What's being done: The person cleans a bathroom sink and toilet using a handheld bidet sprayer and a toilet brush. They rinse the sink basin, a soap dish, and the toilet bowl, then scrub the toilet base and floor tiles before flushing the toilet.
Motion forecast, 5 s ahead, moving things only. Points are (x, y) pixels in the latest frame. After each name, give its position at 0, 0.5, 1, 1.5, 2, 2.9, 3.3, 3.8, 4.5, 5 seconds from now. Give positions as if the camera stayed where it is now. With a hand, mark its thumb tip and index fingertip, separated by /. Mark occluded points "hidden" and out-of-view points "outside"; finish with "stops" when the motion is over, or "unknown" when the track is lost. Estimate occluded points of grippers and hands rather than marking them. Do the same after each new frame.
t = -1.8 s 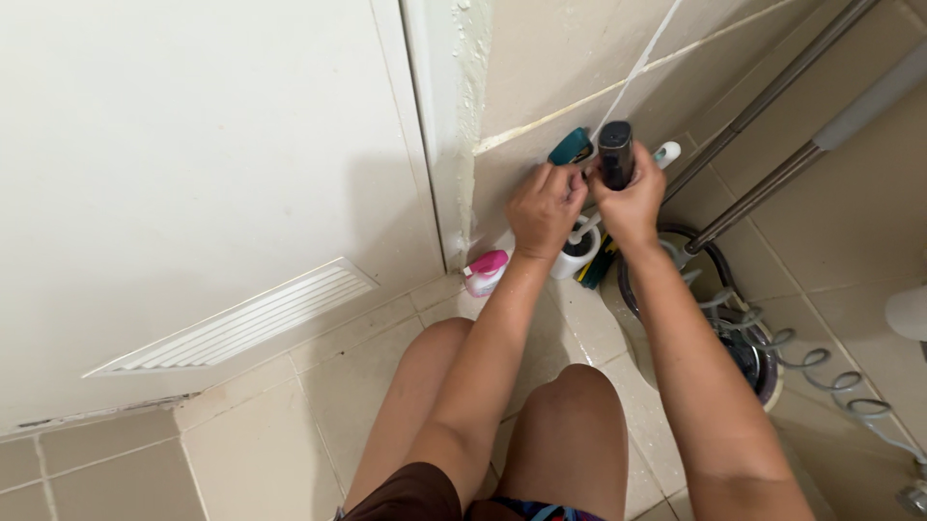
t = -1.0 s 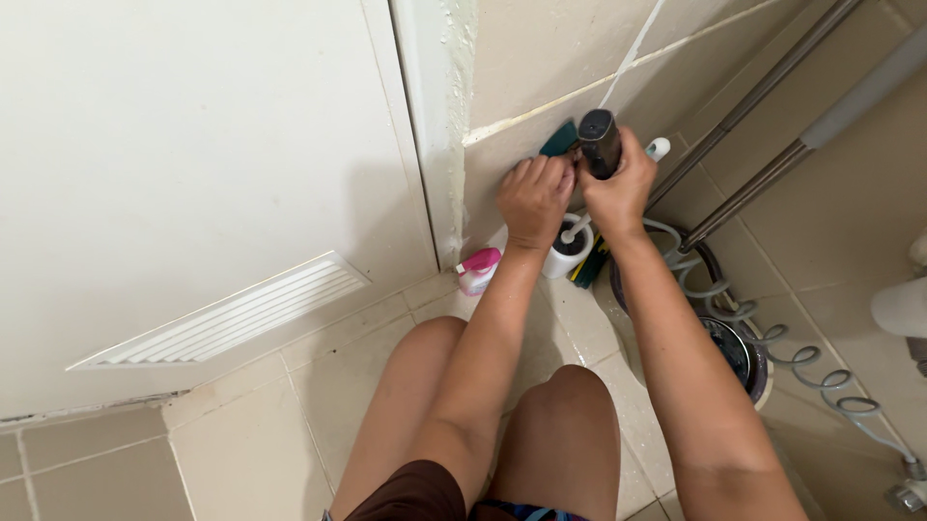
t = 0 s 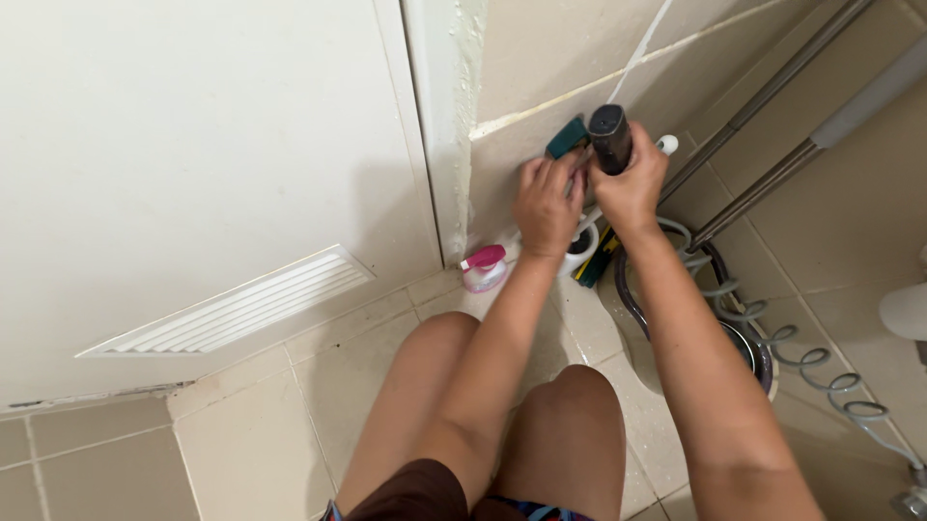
black handheld bidet sprayer: (613, 145) (603, 148) (607, 151) (603, 148) (622, 158) outside hidden hidden hidden hidden
small white double-ended scrub brush: hidden (521, 230) (517, 228) (523, 235) (528, 241) (645, 462) (645, 462) (645, 462) (595, 448) (596, 438)
left hand: (579, 170)/(576, 152) (574, 163)/(574, 151) (577, 163)/(573, 158) (576, 164)/(570, 157) (582, 177)/(579, 166) (673, 396)/(665, 390) (667, 395)/(661, 388) (599, 389)/(593, 386) (622, 364)/(617, 358) (640, 419)/(628, 408)
right hand: (593, 146)/(607, 132) (588, 149)/(606, 134) (590, 151)/(611, 138) (585, 149)/(609, 133) (603, 162)/(620, 146) outside outside outside (553, 421)/(554, 409) (545, 400)/(557, 376)

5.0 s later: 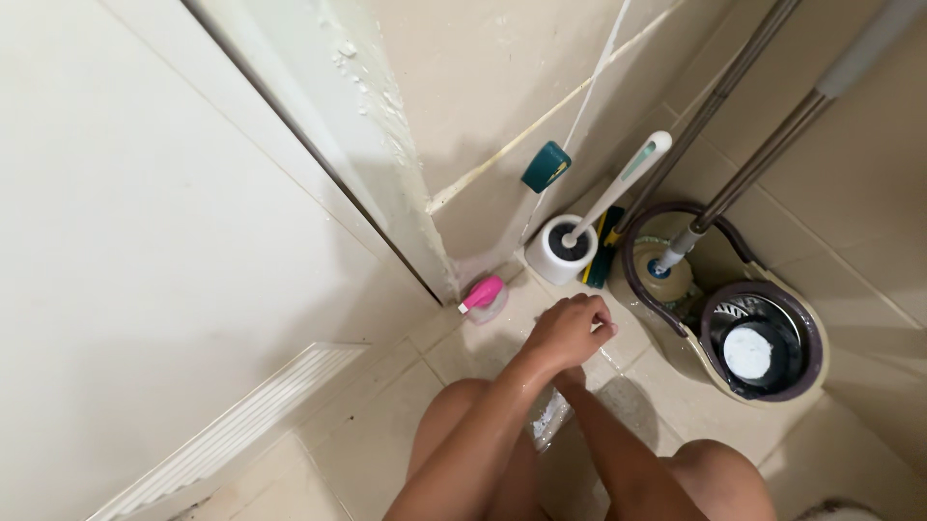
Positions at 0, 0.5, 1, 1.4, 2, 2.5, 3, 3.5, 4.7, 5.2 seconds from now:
small white double-ended scrub brush: (570, 355) (550, 326) (525, 329) (504, 359) (469, 361) (476, 260) (491, 186) (494, 179) (533, 184) (534, 181)
left hand: (613, 330)/(601, 322) (538, 350)/(551, 304) (527, 318)/(538, 295) (517, 299)/(535, 270) (531, 268)/(546, 244) (507, 196)/(511, 196) (513, 140)/(519, 151) (517, 165)/(523, 146) (541, 158)/(535, 165) (534, 153)/(538, 158)
right hand: (537, 347)/(545, 321) (576, 293)/(575, 282) (556, 296)/(545, 293) (534, 295)/(537, 261) (541, 278)/(538, 279) (532, 193)/(533, 188) (534, 131)/(539, 123) (530, 132)/(534, 128) (557, 141)/(558, 145) (550, 141)/(561, 144)

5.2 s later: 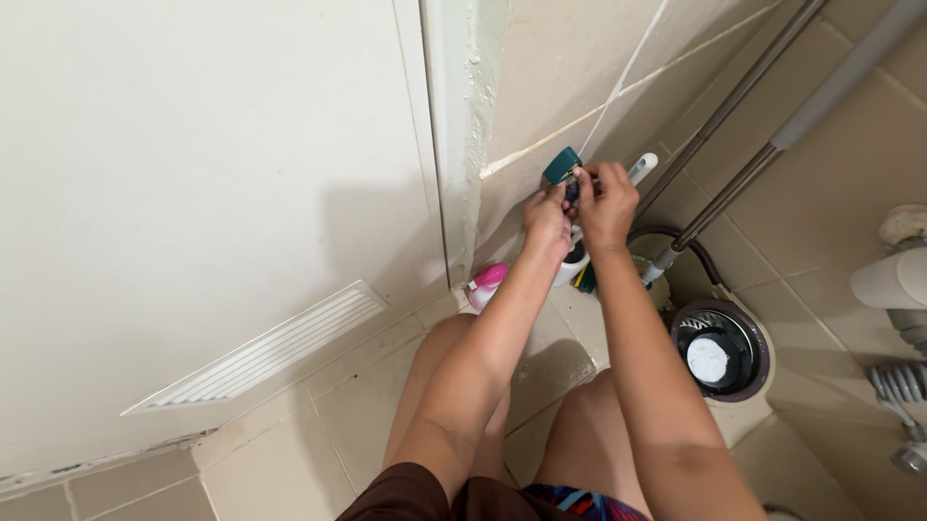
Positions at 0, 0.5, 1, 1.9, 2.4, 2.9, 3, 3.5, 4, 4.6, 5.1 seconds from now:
small white double-ended scrub brush: (569, 197) (582, 191) (637, 128) (637, 128) (637, 128) hidden hidden hidden hidden hidden hidden
left hand: (561, 183)/(564, 187) (556, 196)/(558, 187) (709, 290)/(719, 286) outside unknown
right hand: (579, 170)/(589, 172) (596, 193)/(605, 177) outside outside unknown

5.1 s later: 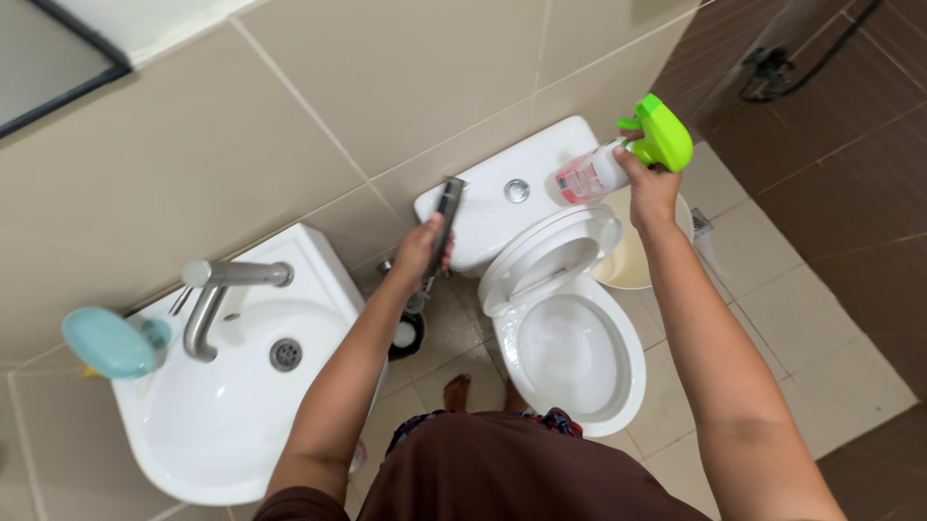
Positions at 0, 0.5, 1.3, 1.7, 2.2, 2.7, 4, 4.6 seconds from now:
black handheld bidet sprayer: (442, 229) (412, 276) (456, 290) (453, 288) (559, 334) (635, 351) (568, 375) (489, 299)
spray bottle with green trigger: (608, 166) (508, 218) (499, 191) stops
white toilet lid: (545, 249) (545, 249) (545, 249) (532, 254) (598, 323) (609, 336) stops
white toilet seat: (558, 262) (558, 262) (558, 262) (541, 271) (589, 344) (607, 346) (609, 339) (602, 346)
left hand: (435, 211)/(452, 238) (394, 261)/(428, 279) (450, 277)/(465, 293) (444, 273)/(463, 297) (561, 321)/(556, 348) (632, 346)/(625, 366) (564, 369)/(560, 385) (483, 290)/(496, 308)
right hand: (615, 152)/(630, 136) (515, 207)/(520, 186) (482, 183)/(501, 161) (526, 243)/(547, 214) (618, 367)/(678, 358) (663, 387)/(664, 391) (663, 384)/(670, 384) (665, 378)/(673, 378)

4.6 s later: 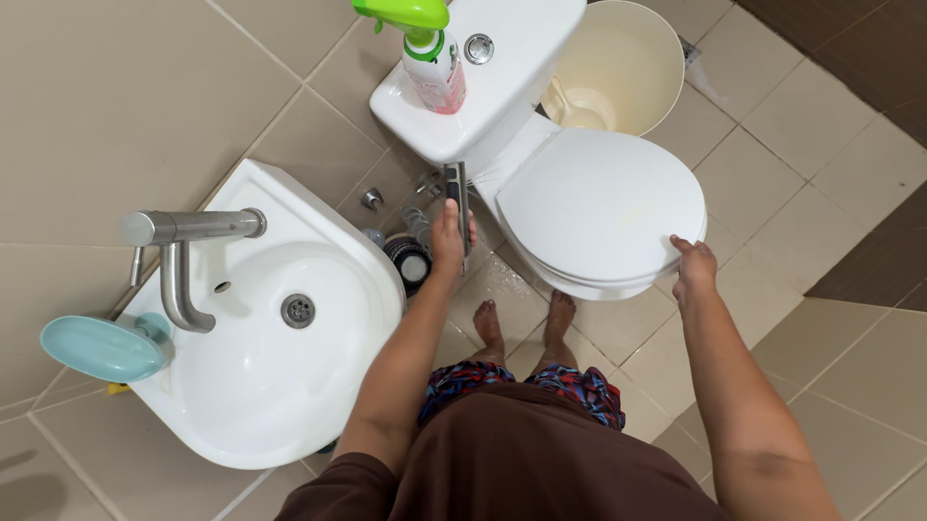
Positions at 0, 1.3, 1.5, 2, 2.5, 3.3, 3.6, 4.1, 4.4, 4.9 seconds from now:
black handheld bidet sprayer: (458, 208) (557, 159) (562, 175) (436, 248) (385, 227) (514, 120) (582, 127) (630, 70) (623, 77) (531, 208)
white toilet lid: (601, 205) (610, 215) (608, 213) (596, 194) (547, 163) (563, 172) (594, 183) (610, 180) (623, 179) (592, 182)
white toilet seat: (600, 224) (621, 230) (622, 229) (598, 235) (505, 224) (533, 222) (626, 221) (703, 192) (728, 185) (699, 231)
left hand: (448, 200)/(470, 216) (560, 172)/(539, 174) (573, 184)/(544, 181) (415, 243)/(448, 241) (374, 232)/(403, 224) (511, 123)/(511, 153) (589, 137)/(556, 158) (644, 80)/(604, 85) (637, 79)/(601, 106) (522, 194)/(539, 218)
right hand: (673, 238)/(682, 237) (671, 250)/(675, 248) (666, 251)/(669, 249) (641, 218)/(681, 204) (582, 152)/(621, 134) (582, 185)/(617, 168) (610, 195)/(609, 190) (611, 225)/(599, 225) (621, 220)/(607, 223) (629, 200)/(618, 205)

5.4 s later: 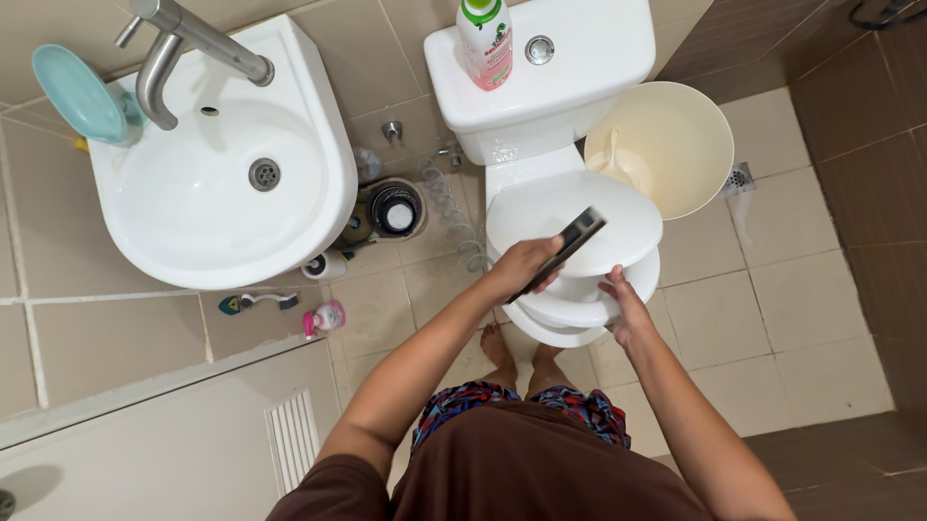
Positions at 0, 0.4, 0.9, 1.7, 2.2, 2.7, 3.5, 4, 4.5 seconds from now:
black handheld bidet sprayer: (559, 252) (519, 267) (536, 245) (484, 209) (479, 260) (552, 195) (587, 209) (523, 264) (515, 241)
white toilet lid: (574, 220) (578, 239) (577, 249) (570, 260) (567, 242) (604, 169) (566, 138) stops
left hand: (559, 236)/(558, 268) (519, 255)/(520, 280) (534, 243)/(534, 259) (479, 201)/(491, 221) (474, 255)/(483, 275) (544, 196)/(545, 216) (589, 215)/(568, 217) (529, 276)/(508, 269) (520, 252)/(502, 250)
right hand: (618, 265)/(607, 274) (625, 296)/(617, 289) (635, 310)/(625, 307) (613, 327)/(605, 327) (605, 289)/(613, 279) (594, 150)/(574, 165) (610, 149)/(590, 148) (589, 257)/(573, 258) (600, 273)/(583, 272)

